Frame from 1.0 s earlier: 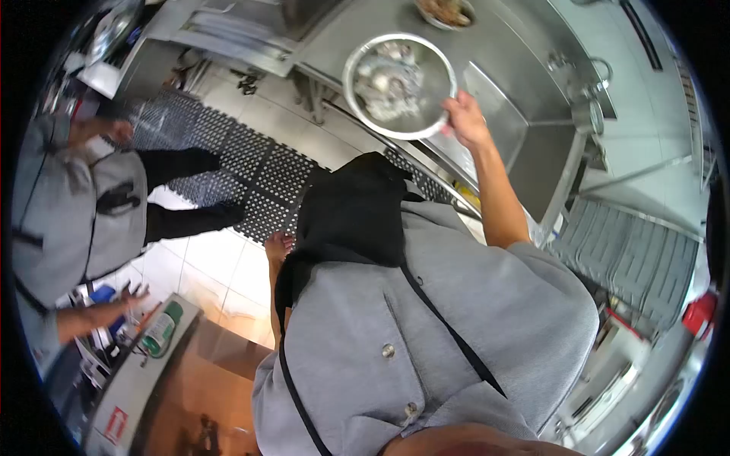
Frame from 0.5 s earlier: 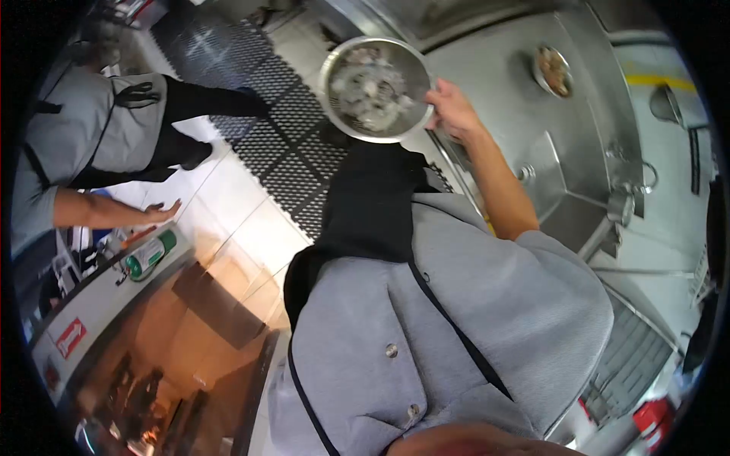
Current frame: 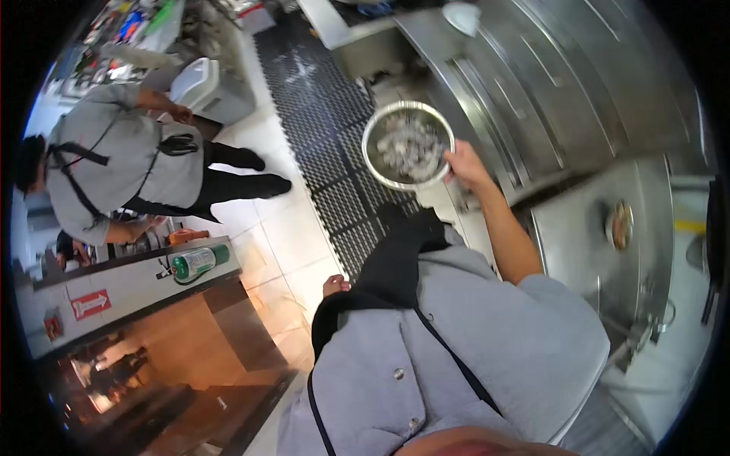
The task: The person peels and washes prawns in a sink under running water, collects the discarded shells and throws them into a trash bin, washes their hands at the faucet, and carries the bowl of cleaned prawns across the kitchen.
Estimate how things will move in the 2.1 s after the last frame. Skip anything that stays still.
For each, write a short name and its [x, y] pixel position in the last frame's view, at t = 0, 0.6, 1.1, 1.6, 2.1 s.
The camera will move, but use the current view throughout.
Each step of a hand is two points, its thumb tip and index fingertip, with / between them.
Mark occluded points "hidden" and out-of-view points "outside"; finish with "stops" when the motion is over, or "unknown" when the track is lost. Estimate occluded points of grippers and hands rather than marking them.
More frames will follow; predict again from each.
metal bowl of peeled prawns: [408, 146] [298, 104] [252, 91] [172, 100] [129, 125]
left hand: [342, 275]/[342, 274] [297, 252]/[297, 254] [191, 181]/[192, 179] [201, 200]/[205, 202] [157, 200]/[159, 201]
right hand: [444, 153]/[438, 151] [315, 100]/[314, 101] [261, 88]/[263, 85] [177, 92]/[179, 94] [133, 117]/[134, 118]

